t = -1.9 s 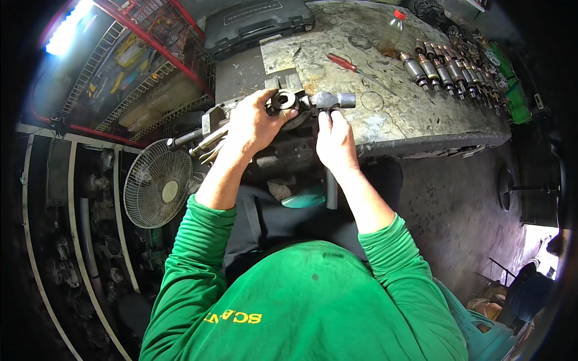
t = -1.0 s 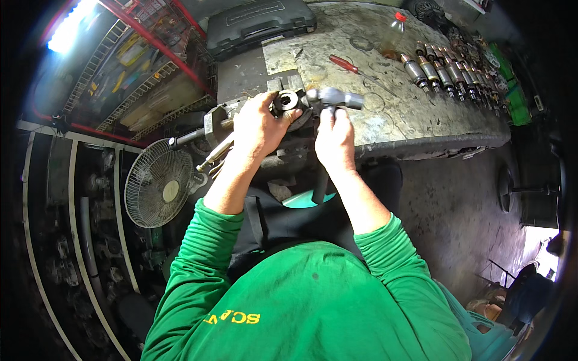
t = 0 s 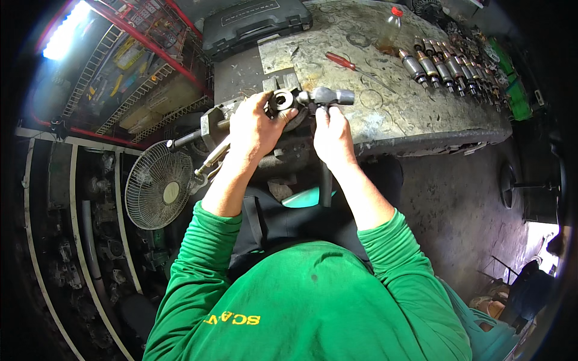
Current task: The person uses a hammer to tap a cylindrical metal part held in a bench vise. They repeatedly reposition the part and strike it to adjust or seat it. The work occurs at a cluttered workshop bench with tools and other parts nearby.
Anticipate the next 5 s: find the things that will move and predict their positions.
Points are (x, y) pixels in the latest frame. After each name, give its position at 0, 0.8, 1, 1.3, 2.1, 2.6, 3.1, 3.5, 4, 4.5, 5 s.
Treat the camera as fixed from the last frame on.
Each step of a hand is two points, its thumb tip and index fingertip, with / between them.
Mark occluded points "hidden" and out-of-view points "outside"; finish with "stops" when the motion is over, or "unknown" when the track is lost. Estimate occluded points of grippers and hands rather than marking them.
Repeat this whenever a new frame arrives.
ball-peen hammer with grey handle: (323, 99) (324, 90) (333, 87) (328, 85) (324, 85) (328, 82) (327, 81) (314, 88) (326, 87) (337, 91) (326, 96)
steel locking pliers: (227, 144) (225, 140) (224, 138) (223, 136) (221, 129) (219, 126) stops
right hand: (320, 109)/(323, 115) (324, 100)/(329, 107) (330, 98)/(334, 104) (324, 101)/(329, 105) (323, 99)/(330, 107) (324, 97)/(329, 103) (323, 94)/(329, 102) (320, 94)/(327, 103) (323, 101)/(327, 109) (327, 104)/(332, 114) (326, 107)/(331, 116)

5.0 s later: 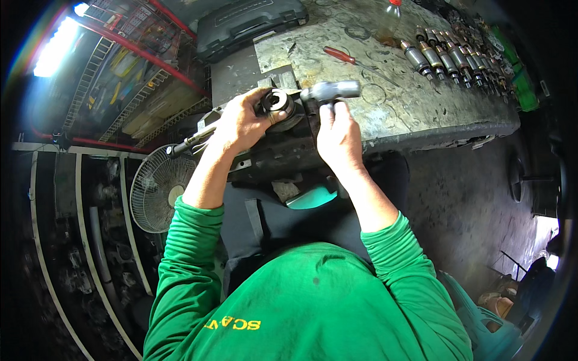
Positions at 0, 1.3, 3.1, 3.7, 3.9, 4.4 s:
ball-peen hammer with grey handle: (324, 94) (318, 101) (327, 100) (348, 99) (333, 100) (319, 102)
steel locking pliers: (215, 128) (220, 140) (222, 157) (248, 164) stops
right hand: (325, 105)/(331, 114) (317, 113)/(323, 117) (317, 114)/(322, 119) (329, 111)/(331, 120) (329, 111)/(332, 119) (317, 114)/(321, 120)

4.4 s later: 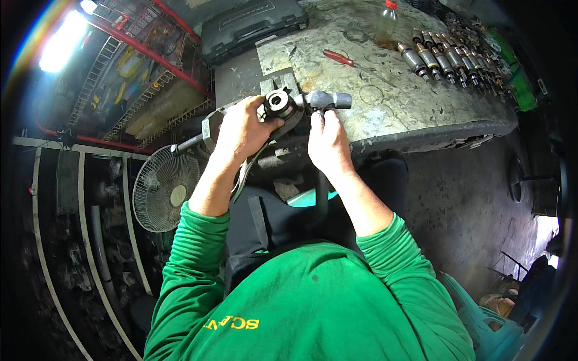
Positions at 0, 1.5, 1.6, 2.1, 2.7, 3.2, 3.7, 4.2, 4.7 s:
ball-peen hammer with grey handle: (319, 102) (325, 100) (342, 95) (334, 97) (340, 100) (320, 106) (320, 104) (342, 104) (334, 105)
steel locking pliers: (248, 162) (259, 161) (259, 161) (256, 161) (265, 159) (265, 158) (267, 156) (254, 166) (244, 157)
left hand: (281, 123)/(266, 101) (283, 122)/(266, 100) (283, 122)/(265, 100) (281, 123)/(265, 100) (284, 123)/(266, 102) (284, 122)/(266, 102) (284, 122)/(266, 102) (289, 131)/(271, 96) (283, 133)/(275, 94)
right hand: (317, 113)/(321, 120) (320, 112)/(325, 120) (326, 108)/(330, 117) (327, 108)/(331, 117) (325, 112)/(326, 123) (318, 119)/(323, 127) (319, 114)/(325, 119) (340, 109)/(331, 118) (335, 111)/(326, 123)

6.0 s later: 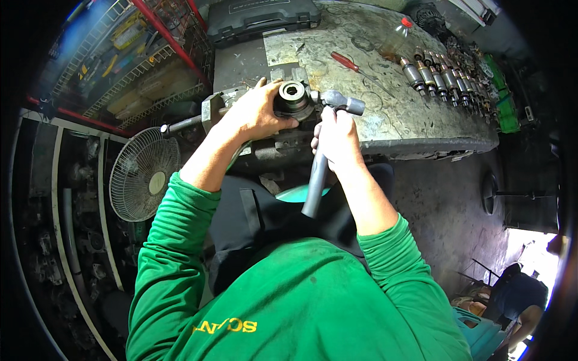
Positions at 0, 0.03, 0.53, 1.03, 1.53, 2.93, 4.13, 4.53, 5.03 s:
ball-peen hammer with grey handle: (333, 101) (333, 101) (340, 101) (358, 102) (345, 107) (347, 100) (343, 105) (355, 100) (370, 78)
steel locking pliers: (246, 143) (246, 142) (245, 142) (242, 143) (242, 143) (244, 136) (256, 115) (252, 114) (255, 118)
left hand: (292, 125)/(284, 83) (292, 125)/(285, 84) (292, 123)/(284, 78) (292, 125)/(282, 82) (292, 124)/(282, 84) (292, 126)/(286, 84) (268, 127)/(258, 85) (260, 131)/(247, 98) (264, 135)/(248, 100)
right hand: (323, 109)/(321, 118) (327, 107)/(324, 117) (331, 107)/(327, 120) (340, 105)/(333, 115) (331, 112)/(324, 124) (351, 110)/(363, 103) (350, 117)/(358, 112) (358, 117)/(363, 120) (356, 97)/(353, 101)

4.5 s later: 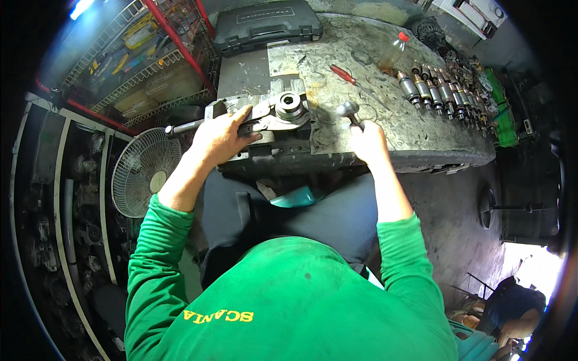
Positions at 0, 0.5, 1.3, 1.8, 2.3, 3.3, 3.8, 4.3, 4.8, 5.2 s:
ball-peen hammer with grey handle: (350, 112) (363, 90) (326, 105) (335, 98) (338, 95) (318, 96) (312, 93) (333, 87) (335, 103) (336, 106)
right hand: (353, 128)/(358, 131) (349, 108)/(346, 112) (326, 120)/(330, 122) (336, 119)/(336, 122) (324, 119)/(328, 125) (331, 114)/(331, 115) (323, 114)/(327, 117) (326, 115)/(328, 118) (326, 123)/(330, 127) (327, 125)/(330, 129)

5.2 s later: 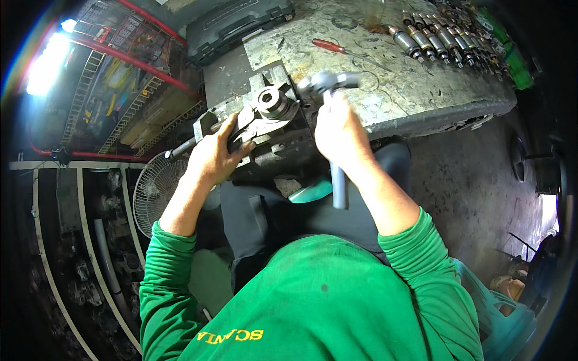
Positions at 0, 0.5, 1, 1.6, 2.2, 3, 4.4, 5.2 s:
ball-peen hammer with grey handle: (325, 84) (338, 78) (362, 80) (340, 112) (339, 112) (342, 112) (307, 139) (295, 139)
cylindrical metal part with bore: (270, 101) (270, 101) (270, 101) (273, 101) (282, 94) (285, 93) (290, 92) (290, 92)
steel locking pliers: (240, 127) (241, 126) (244, 127) (239, 114) (251, 97) (253, 92) stops
left hand: (251, 145)/(234, 112) (252, 145)/(234, 113) (256, 145)/(238, 113) (236, 129)/(224, 105) (244, 84)/(235, 92) (237, 99)/(247, 79) (275, 82)/(267, 72) (273, 78)/(266, 73)
right hand: (321, 108)/(327, 110) (324, 109)/(329, 107) (352, 105)/(354, 106) (341, 140)/(355, 129) (339, 138)/(358, 126) (341, 137)/(358, 129) (325, 145)/(329, 134) (313, 148)/(322, 134)

